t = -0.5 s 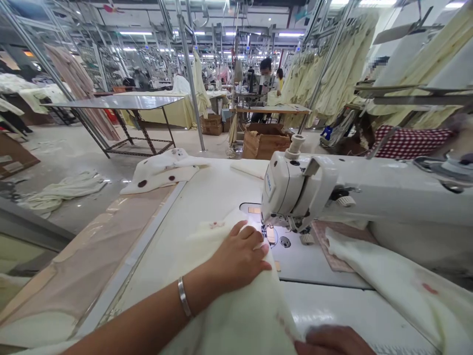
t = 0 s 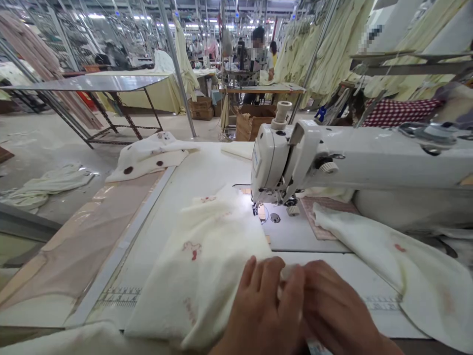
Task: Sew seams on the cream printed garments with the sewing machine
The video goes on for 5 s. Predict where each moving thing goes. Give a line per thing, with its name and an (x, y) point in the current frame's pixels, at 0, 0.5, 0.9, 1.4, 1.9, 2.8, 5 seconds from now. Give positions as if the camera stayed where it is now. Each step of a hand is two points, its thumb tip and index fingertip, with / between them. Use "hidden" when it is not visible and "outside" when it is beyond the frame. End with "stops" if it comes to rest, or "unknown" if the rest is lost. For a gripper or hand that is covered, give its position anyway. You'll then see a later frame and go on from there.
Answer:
cream printed garment: (207, 266) (204, 250) (204, 227) (185, 237) (198, 302) (205, 303) (201, 265)
left hand: (294, 292)/(291, 270) (268, 303)/(268, 269) (248, 230)/(250, 217) (252, 261)/(247, 229) (249, 214)/(245, 219) (229, 192)/(227, 195) (249, 264)/(249, 266)

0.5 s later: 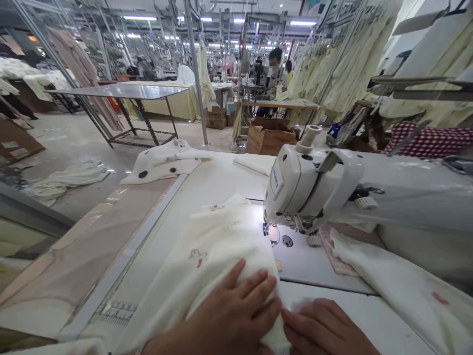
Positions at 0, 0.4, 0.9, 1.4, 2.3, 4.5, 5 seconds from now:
cream printed garment: (211, 271) (212, 244) (191, 253) (201, 337) (208, 339) (206, 289) (212, 322)
left hand: (280, 351)/(281, 305) (259, 253)/(261, 238) (262, 291)/(258, 252) (262, 237)/(258, 242) (243, 211)/(241, 214) (259, 295)/(259, 298) (243, 252)/(245, 248)

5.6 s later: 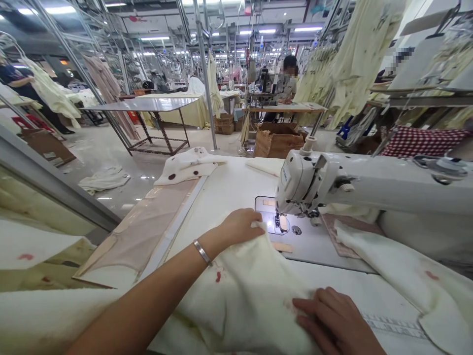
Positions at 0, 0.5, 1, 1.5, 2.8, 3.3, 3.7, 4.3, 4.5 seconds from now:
cream printed garment: (244, 291) (247, 301) (273, 349) (282, 344) (232, 267) (233, 271) (225, 250) (229, 235) (233, 235)
left hand: (263, 231)/(261, 226) (274, 239)/(284, 242) (247, 316)/(271, 335) (244, 296)/(261, 306) (267, 233)/(266, 236) (271, 237)/(269, 240) (277, 253)/(278, 242) (277, 240)/(281, 228) (276, 232)/(277, 230)
right hand: (300, 319)/(294, 307) (280, 257)/(265, 243) (332, 300)/(265, 261) (311, 259)/(319, 243) (282, 290)/(271, 279) (288, 289)/(277, 286) (289, 278)/(278, 285) (290, 273)/(277, 271) (288, 260)/(276, 259)

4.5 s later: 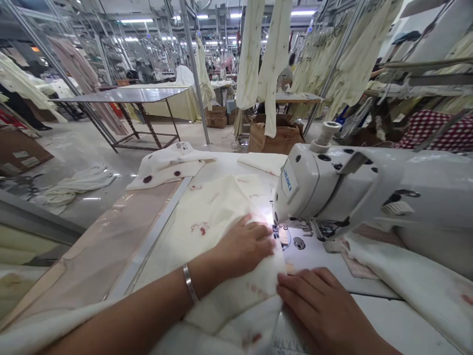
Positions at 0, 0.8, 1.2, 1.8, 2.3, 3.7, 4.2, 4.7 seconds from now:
cream printed garment: (218, 256) (208, 260) (204, 262) (192, 270) (200, 264) (191, 247) (201, 243) (199, 284)

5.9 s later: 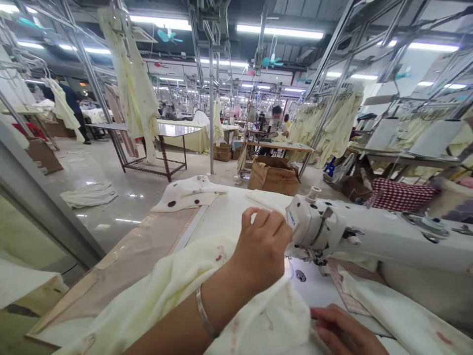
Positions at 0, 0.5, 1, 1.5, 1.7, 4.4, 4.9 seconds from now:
cream printed garment: hidden hidden (202, 284) (199, 286) (196, 289) (252, 272) (251, 259)
left hand: (285, 236)/(290, 240) (324, 229)/(322, 225) (316, 230)/(314, 222) (286, 268)/(284, 266) (300, 256)/(295, 257) (296, 274)/(291, 280) (302, 284)/(303, 292)

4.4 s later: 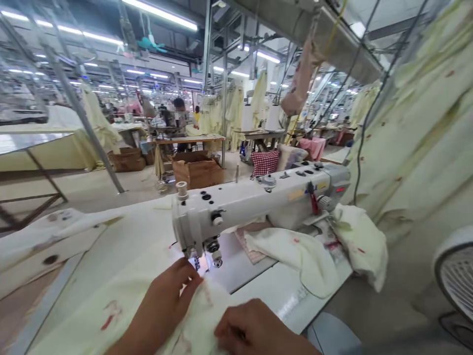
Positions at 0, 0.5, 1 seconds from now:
cream printed garment: (140, 316) (131, 304) outside
red thread snips: (313, 200) (313, 200) (245, 260)
left hand: (200, 272)/(197, 282) (198, 284)/(206, 288) (194, 277)/(196, 281)
right hand: (223, 336)/(214, 337) (314, 210)/(329, 193) (250, 266)/(248, 257)

